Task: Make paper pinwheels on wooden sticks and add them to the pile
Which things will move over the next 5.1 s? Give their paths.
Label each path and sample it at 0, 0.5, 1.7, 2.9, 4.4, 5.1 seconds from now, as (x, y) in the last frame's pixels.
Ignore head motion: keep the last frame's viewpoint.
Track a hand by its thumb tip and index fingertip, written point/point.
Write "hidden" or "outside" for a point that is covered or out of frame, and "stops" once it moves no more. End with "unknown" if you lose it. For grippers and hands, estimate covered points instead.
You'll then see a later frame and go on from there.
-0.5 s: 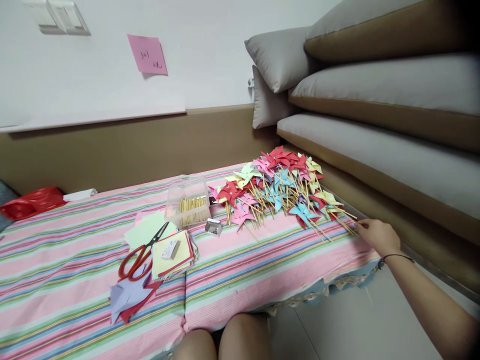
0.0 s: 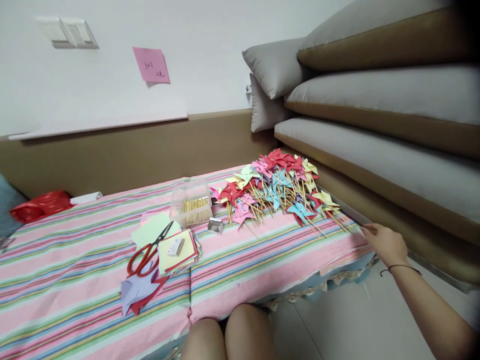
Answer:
pre-cut yellow paper square: (175, 253) (175, 253) (175, 253) (178, 253) (192, 222) (207, 223)
small white box: (176, 246) (176, 246) (179, 252) (172, 255) (177, 250) (176, 247)
right hand: (363, 228)/(363, 230) (294, 345)/(287, 320) (191, 252)/(193, 247) (191, 264)/(186, 259) (208, 224)/(209, 225) (228, 220)/(234, 215)

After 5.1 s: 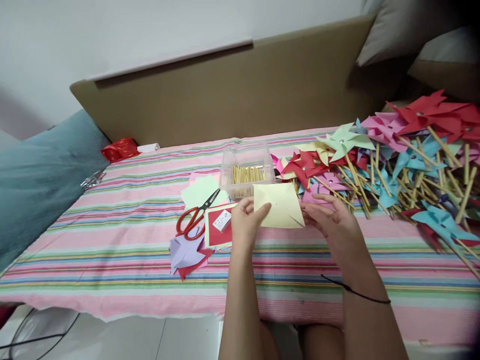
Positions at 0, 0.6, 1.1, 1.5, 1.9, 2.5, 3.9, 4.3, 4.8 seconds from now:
pre-cut yellow paper square: (277, 205) (271, 214) (270, 215) (273, 216) (273, 216) (274, 217) (275, 236) (277, 238) (280, 238)
left hand: (274, 202)/(266, 201) (272, 211)/(269, 207) (270, 212)/(271, 212) (271, 209)/(274, 208) (273, 209)/(270, 205) (276, 213)/(270, 206) (264, 205)/(263, 209) (274, 212)/(270, 210) (281, 223)/(271, 210)
right hand: (306, 205)/(311, 198) (293, 217)/(294, 211) (282, 218)/(282, 217) (279, 215)/(281, 213) (280, 214)/(282, 212) (279, 215)/(282, 212) (279, 230)/(284, 203) stops

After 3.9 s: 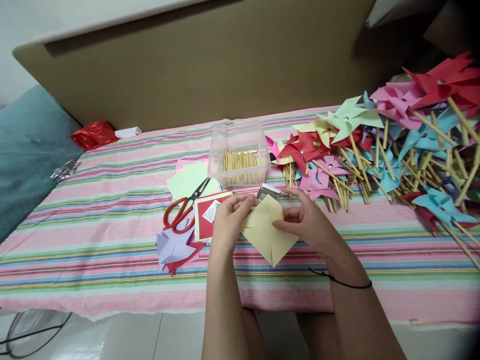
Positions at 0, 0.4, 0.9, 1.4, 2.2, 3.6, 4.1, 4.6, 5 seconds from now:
left hand: (257, 195)/(256, 200) (268, 203)/(263, 201) (276, 215)/(264, 200) (278, 220)/(269, 213) (275, 223)/(277, 219) (276, 223)/(270, 209) (272, 220)/(267, 207) stops

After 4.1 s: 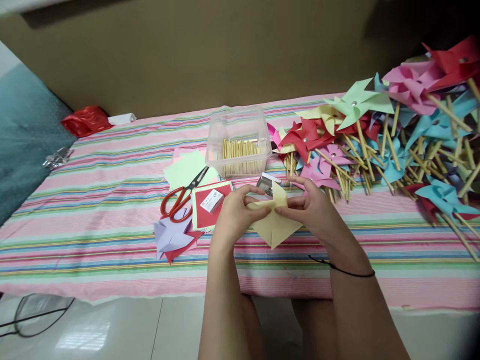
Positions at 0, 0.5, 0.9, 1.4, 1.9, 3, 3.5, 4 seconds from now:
pre-cut yellow paper square: (274, 215) (274, 215) (274, 214) (277, 197) (273, 192) (280, 189) stops
left hand: (271, 209)/(266, 196) (270, 210)/(266, 196) (270, 210)/(266, 197) (274, 191)/(252, 175) (277, 189)/(252, 175) (278, 186)/(252, 174) (282, 186)/(256, 178) (282, 187)/(258, 178)
right hand: (275, 207)/(283, 179) (275, 208)/(284, 179) (275, 208)/(282, 180) (283, 188)/(303, 169) (276, 188)/(297, 168) (282, 184)/(303, 169) (281, 186)/(300, 170) (278, 187)/(298, 171)

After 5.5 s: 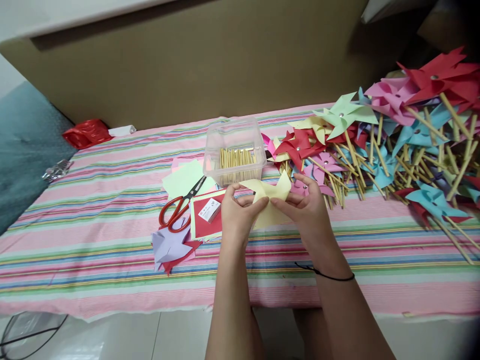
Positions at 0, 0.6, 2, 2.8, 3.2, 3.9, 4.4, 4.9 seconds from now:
pre-cut yellow paper square: (269, 200) (270, 206) (261, 186) (269, 186) (269, 186) (270, 188) (270, 189) (271, 197)
left hand: (272, 196)/(247, 187) (270, 201)/(248, 187) (260, 188)/(233, 185) (268, 187)/(238, 184) (269, 187)/(240, 184) (269, 187)/(241, 183) (269, 188)/(239, 185) (268, 197)/(244, 185)
right hand: (272, 197)/(293, 176) (271, 202)/(289, 180) (266, 193)/(270, 189) (273, 190)/(301, 176) (273, 190)/(302, 175) (272, 191)/(301, 175) (272, 190)/(298, 174) (272, 198)/(292, 177)

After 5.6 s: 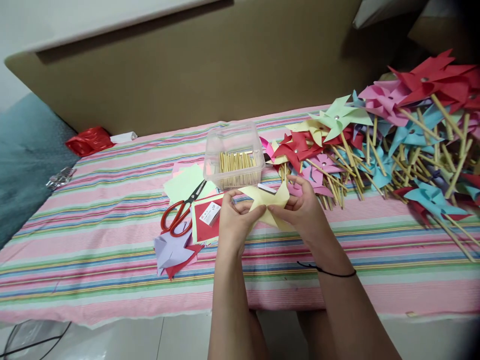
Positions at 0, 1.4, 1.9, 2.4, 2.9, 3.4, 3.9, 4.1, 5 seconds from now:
pre-cut yellow paper square: (268, 205) (224, 202) (226, 202) (241, 198) (249, 196) (254, 195) (255, 193) stops
small metal pin: hidden hidden (264, 194) (280, 192) (282, 189) (260, 200) stops
left hand: (269, 204)/(243, 194) (219, 202)/(198, 201) (221, 201)/(199, 200) (239, 197)/(213, 195) (246, 196)/(220, 192) (254, 196)/(227, 188) (259, 196)/(231, 187) stops
right hand: (268, 204)/(285, 177) (270, 199)/(266, 206) (267, 194)/(266, 198) (285, 189)/(288, 191) (282, 189)/(282, 189) (261, 200)/(261, 200) (261, 201)/(262, 200) stops

